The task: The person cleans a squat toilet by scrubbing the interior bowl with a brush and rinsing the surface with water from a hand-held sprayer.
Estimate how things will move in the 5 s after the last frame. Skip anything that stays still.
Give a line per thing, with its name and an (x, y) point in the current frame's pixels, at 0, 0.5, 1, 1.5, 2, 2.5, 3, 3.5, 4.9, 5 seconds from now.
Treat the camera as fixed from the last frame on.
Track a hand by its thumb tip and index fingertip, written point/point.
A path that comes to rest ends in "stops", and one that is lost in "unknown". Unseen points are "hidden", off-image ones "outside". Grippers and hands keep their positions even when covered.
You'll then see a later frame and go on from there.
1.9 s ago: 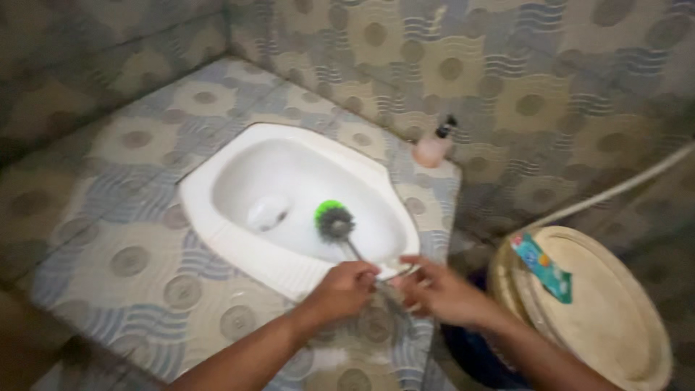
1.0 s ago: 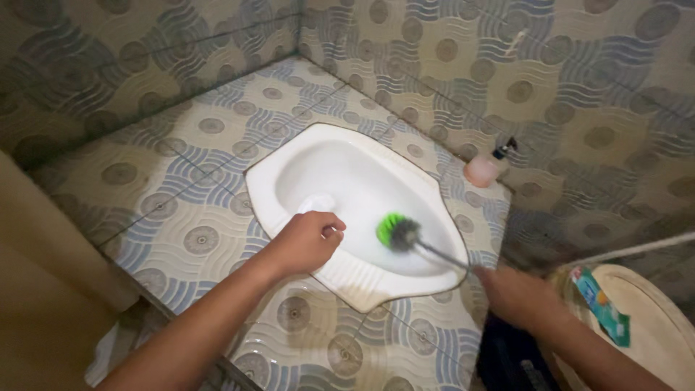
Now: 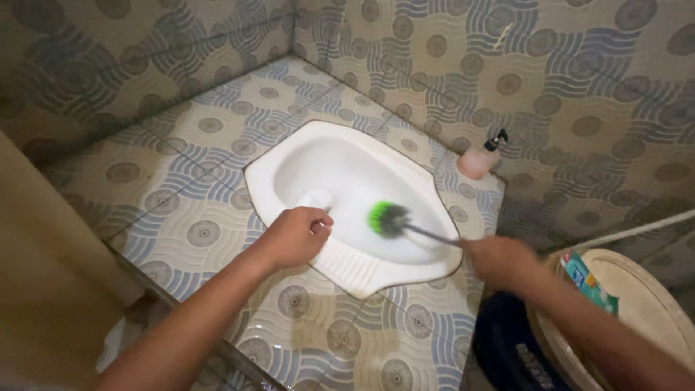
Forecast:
toilet brush with green and grey bristles: (404, 225) (410, 253) (359, 236) (336, 252) (367, 275) (386, 274) (332, 257) (316, 241) (420, 282) (397, 264)
left hand: (330, 230)/(331, 226) (313, 226)/(317, 220) (286, 203)/(287, 199) (280, 198)/(283, 194) (277, 195)/(281, 191) (279, 193)/(282, 189) (279, 194)/(285, 191) (284, 195)/(290, 191) (290, 200)/(296, 198) (291, 202)/(297, 200)
right hand: (480, 262)/(459, 239) (497, 296)/(490, 289) (445, 306)/(431, 271) (442, 325)/(420, 282) (473, 357)/(448, 314) (488, 339)/(479, 322) (430, 324)/(429, 307) (404, 306)/(402, 286) (504, 360)/(511, 350) (481, 340)/(483, 332)

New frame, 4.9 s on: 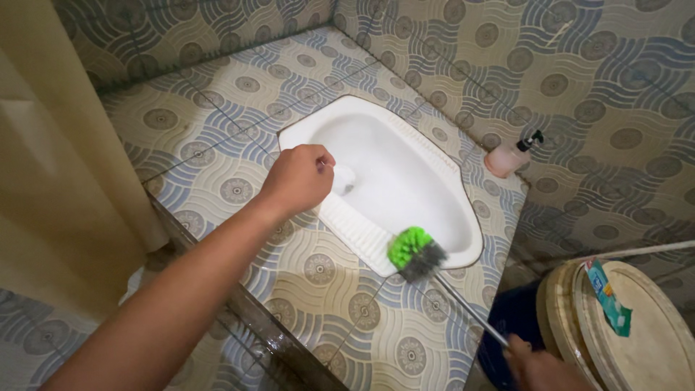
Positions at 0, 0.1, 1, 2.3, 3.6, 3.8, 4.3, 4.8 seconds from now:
toilet brush with green and grey bristles: (431, 270) (411, 249) (320, 151) (390, 111) (362, 108) (358, 106) (386, 116) (394, 116)
left hand: (325, 167)/(330, 166) (326, 169)/(331, 168) (280, 139)/(282, 136) (296, 146)/(297, 144) (348, 157)/(333, 129) (344, 145)/(335, 140) (370, 142)/(361, 148) (375, 141)/(364, 151)
right hand: (505, 356)/(513, 348) (486, 334)/(488, 326) (373, 217)/(381, 217) (409, 164)/(416, 169) (402, 193)/(394, 181) (428, 186)/(421, 177) (463, 178)/(454, 169) (480, 167)/(470, 159)

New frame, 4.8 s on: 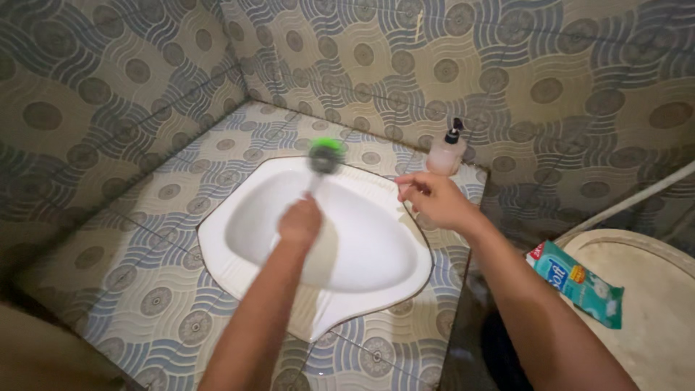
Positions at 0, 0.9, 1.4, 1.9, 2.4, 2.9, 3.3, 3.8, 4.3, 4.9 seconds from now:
toilet brush with green and grey bristles: (321, 167) (315, 171) (301, 165) (304, 163) (326, 175) (321, 169) (353, 174) (332, 169) (319, 161) (326, 172)
left hand: (310, 199)/(309, 210) (306, 206)/(302, 204) (299, 198)/(294, 199) (296, 202)/(293, 200) (308, 214)/(304, 206) (313, 200)/(310, 201) (329, 207)/(327, 207) (320, 216)/(316, 205) (314, 195)/(311, 196) (306, 211)/(303, 202)
right hand: (407, 190)/(398, 184) (410, 183)/(402, 172) (409, 184)/(399, 172) (412, 180)/(404, 167) (406, 185)/(396, 170) (406, 184)/(396, 171) (402, 192)/(395, 180) (384, 200)/(370, 188) (388, 189)/(377, 179) (384, 190)/(374, 182)

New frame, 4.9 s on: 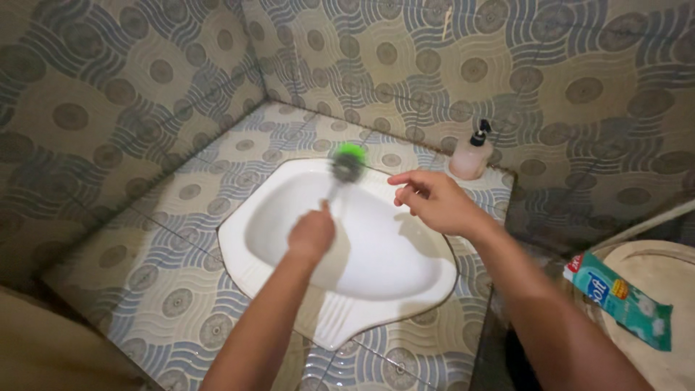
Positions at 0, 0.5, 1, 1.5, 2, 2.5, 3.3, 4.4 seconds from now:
toilet brush with green and grey bristles: (341, 175) (286, 173) (284, 185) (249, 200) (246, 246) (223, 253) (246, 296) (321, 324)
left hand: (322, 214)/(319, 205) (279, 204)/(277, 206) (263, 222)/(261, 222) (232, 241)/(229, 238) (192, 311)/(205, 279) (175, 322)/(184, 298) (169, 390)/(188, 341) outside/(250, 370)
right hand: (402, 194)/(391, 185) (396, 195)/(384, 187) (392, 196)/(379, 188) (378, 214)/(362, 202) (356, 239)/(346, 224) (369, 227)/(359, 211) (365, 223)/(355, 207) (373, 212)/(366, 196)

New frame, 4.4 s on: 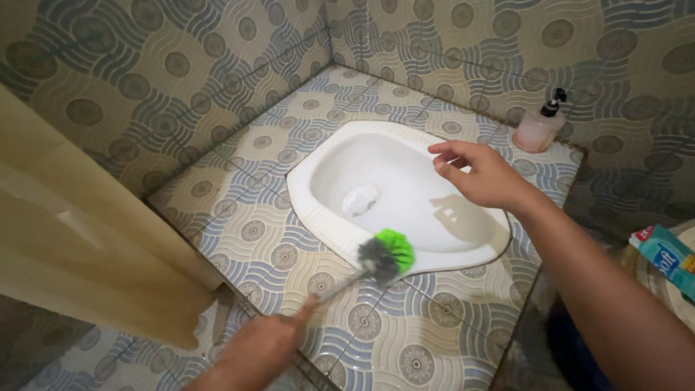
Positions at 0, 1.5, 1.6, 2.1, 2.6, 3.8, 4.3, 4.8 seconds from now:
toilet brush with green and grey bristles: (368, 268) (388, 255) (398, 254) (297, 159) (444, 162) (428, 146) (286, 169) (316, 144)
left hand: (276, 337)/(304, 297) (307, 309)/(334, 273) (313, 306)/(340, 273) (273, 195)/(273, 190) (406, 183)/(408, 177) (398, 176)/(396, 171) (250, 215)/(249, 202) (293, 173)/(290, 171)
right hand: (437, 166)/(430, 152) (447, 157)/(441, 141) (448, 157)/(442, 141) (458, 158)/(450, 140) (467, 152)/(461, 136) (494, 136)/(489, 119) (485, 136)/(480, 118) (477, 140)/(471, 124)

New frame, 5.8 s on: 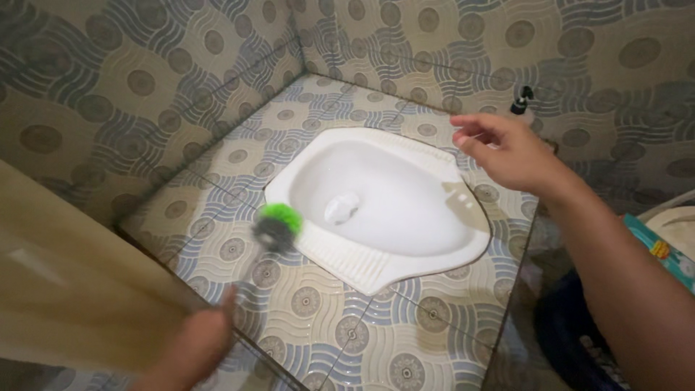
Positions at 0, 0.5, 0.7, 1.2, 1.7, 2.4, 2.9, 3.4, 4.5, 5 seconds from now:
toilet brush with green and grey bristles: (268, 241) (282, 262) (350, 289) (378, 279) (461, 190) (418, 155) (455, 266) (453, 255) (351, 142) (305, 197)
left hand: (219, 323)/(226, 287) (219, 345)/(239, 302) (276, 365)/(296, 323) (299, 340)/(326, 293) (427, 227)/(428, 210) (406, 184)/(401, 186) (385, 302)/(398, 278) (384, 310)/(400, 272) (337, 168)/(337, 176) (281, 239)/(276, 226)
right hand: (459, 142)/(452, 124) (458, 142)/(452, 123) (457, 138)/(452, 121) (468, 138)/(463, 121) (475, 133)/(470, 116) (482, 134)/(476, 119) (481, 134)/(474, 118) (477, 134)/(472, 117) (474, 133)/(468, 116) (449, 157)/(439, 144)

